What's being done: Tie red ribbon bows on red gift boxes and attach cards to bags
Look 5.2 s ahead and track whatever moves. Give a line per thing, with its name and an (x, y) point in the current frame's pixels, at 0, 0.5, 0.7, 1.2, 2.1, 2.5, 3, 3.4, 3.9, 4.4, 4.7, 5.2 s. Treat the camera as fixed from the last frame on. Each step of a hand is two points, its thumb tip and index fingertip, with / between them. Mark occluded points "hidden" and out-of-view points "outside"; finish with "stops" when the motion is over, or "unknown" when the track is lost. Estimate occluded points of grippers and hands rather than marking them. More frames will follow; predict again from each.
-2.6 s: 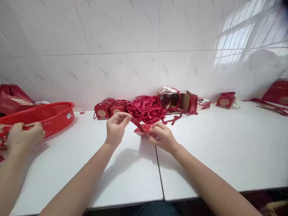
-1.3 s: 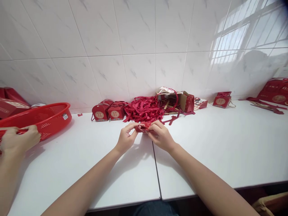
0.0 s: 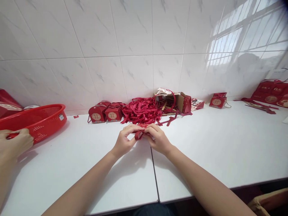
red gift bag with gold characters: (142, 130) (141, 130) (142, 130) (141, 132) (141, 131) (141, 131) (141, 131) (141, 133) (142, 131) (141, 128) (140, 126) (216, 110)
left hand: (140, 134)/(144, 130) (139, 134)/(143, 131) (139, 136)/(143, 132) (140, 135)/(142, 134) (138, 136)/(136, 129) (138, 135)/(135, 129) (135, 137)/(137, 132) (136, 137)/(137, 133) (140, 136)/(130, 121) (139, 132)/(134, 126) (136, 129)/(129, 122) (136, 138)/(133, 130)
right hand: (146, 134)/(143, 135) (146, 134)/(144, 134) (147, 135)/(144, 132) (146, 135)/(143, 134) (147, 136)/(141, 129) (147, 135)/(142, 133) (147, 136)/(144, 136) (147, 136)/(146, 138) (149, 132)/(148, 132) (142, 137)/(148, 123) (145, 135)/(149, 127) unknown

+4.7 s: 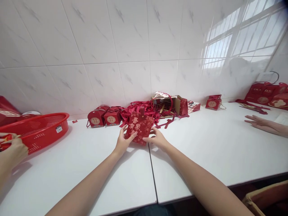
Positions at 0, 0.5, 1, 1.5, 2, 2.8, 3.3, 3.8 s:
red gift bag with gold characters: (140, 129) (212, 112) stops
red satin ribbon: hidden hidden hidden hidden hidden (149, 134) (154, 128) (156, 129)
left hand: (135, 132)/(128, 125) (136, 141)/(132, 133) (136, 142)/(136, 138) (136, 140)/(135, 137) (153, 129)/(151, 124) (141, 137)/(142, 136) (119, 116)/(110, 113) (118, 122)/(113, 118)

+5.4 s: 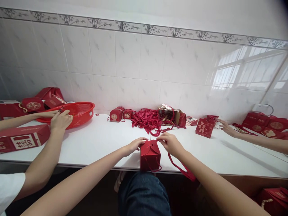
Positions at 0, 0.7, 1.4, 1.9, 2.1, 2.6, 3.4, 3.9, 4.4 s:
red satin ribbon: (173, 162) (174, 168) (172, 167) (163, 173) (163, 173) (163, 154) (165, 163) (152, 146) (154, 147)
left hand: (146, 138)/(147, 137) (147, 146)/(152, 146) (153, 145)/(154, 146) (152, 139)/(152, 141) (151, 138)/(152, 139) (145, 138)/(142, 142) (146, 138)/(144, 143) (137, 139)/(136, 143) (149, 139)/(145, 146)
right hand: (160, 140)/(155, 141) (161, 143)/(156, 143) (159, 146)/(153, 146) (157, 140)/(153, 137) (153, 140)/(152, 142) (171, 117)/(167, 123) (146, 139)/(146, 144) (164, 146)/(169, 154) (162, 148)/(169, 156)

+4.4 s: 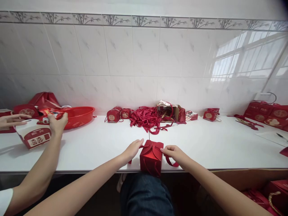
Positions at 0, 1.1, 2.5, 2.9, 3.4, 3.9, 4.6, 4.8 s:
left hand: (146, 139)/(142, 147) (136, 134)/(130, 134) (139, 154)/(140, 146) (144, 151)/(147, 150) (129, 134)/(132, 131) (128, 117)/(132, 117) (140, 103)/(143, 106) (140, 102)/(143, 105)
right hand: (160, 148)/(168, 155) (166, 142)/(171, 144) (166, 161)/(166, 166) (164, 158)/(162, 151) (174, 137)/(180, 137) (178, 126)/(180, 121) (171, 116)/(172, 114) (169, 111)/(167, 111)

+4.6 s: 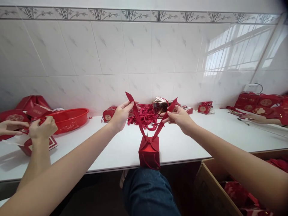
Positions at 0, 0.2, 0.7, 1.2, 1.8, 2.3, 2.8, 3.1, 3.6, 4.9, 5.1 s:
red satin ribbon: (149, 139) (150, 139) (150, 137) (150, 139) (150, 136) (151, 141) (151, 143) (151, 143) (153, 144) (152, 140) (152, 139)
left hand: (136, 101)/(139, 104) (135, 101)/(138, 103) (150, 106)/(148, 99) (151, 121)/(153, 113) (147, 120)/(148, 106) (129, 144)/(130, 141) (146, 145)/(146, 141) (147, 144)/(145, 142) (146, 145)/(143, 140) (149, 143)/(154, 140) (149, 143)/(155, 142)
right hand: (166, 113)/(167, 110) (164, 107)/(162, 107) (156, 110)/(155, 108) (155, 119)/(151, 120) (163, 120)/(158, 120) (178, 139)/(178, 139) (154, 147)/(151, 143) (155, 145)/(154, 139) (157, 146)/(163, 138) (153, 143)/(156, 144) (155, 144)/(158, 143)

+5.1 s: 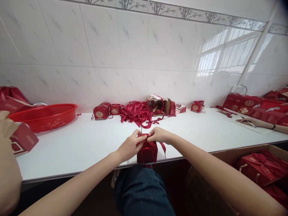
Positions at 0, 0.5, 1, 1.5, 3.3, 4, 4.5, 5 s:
small red gift box with gold emblem: (101, 112) (101, 112) (101, 112) (101, 112) (101, 112) (107, 114) (120, 119) hidden
left hand: (143, 141)/(149, 140) (141, 138)/(141, 140) (144, 135)/(139, 141) (138, 140)/(133, 141) (109, 118)/(95, 121) (113, 120)/(99, 120) (122, 128)/(112, 125) unknown
right hand: (149, 142)/(152, 141) (155, 140)/(157, 140) (158, 137)/(160, 138) (160, 141)/(160, 141) (147, 149)/(144, 141) (145, 148)/(143, 141) (145, 144)/(144, 138) (152, 122)/(154, 121)

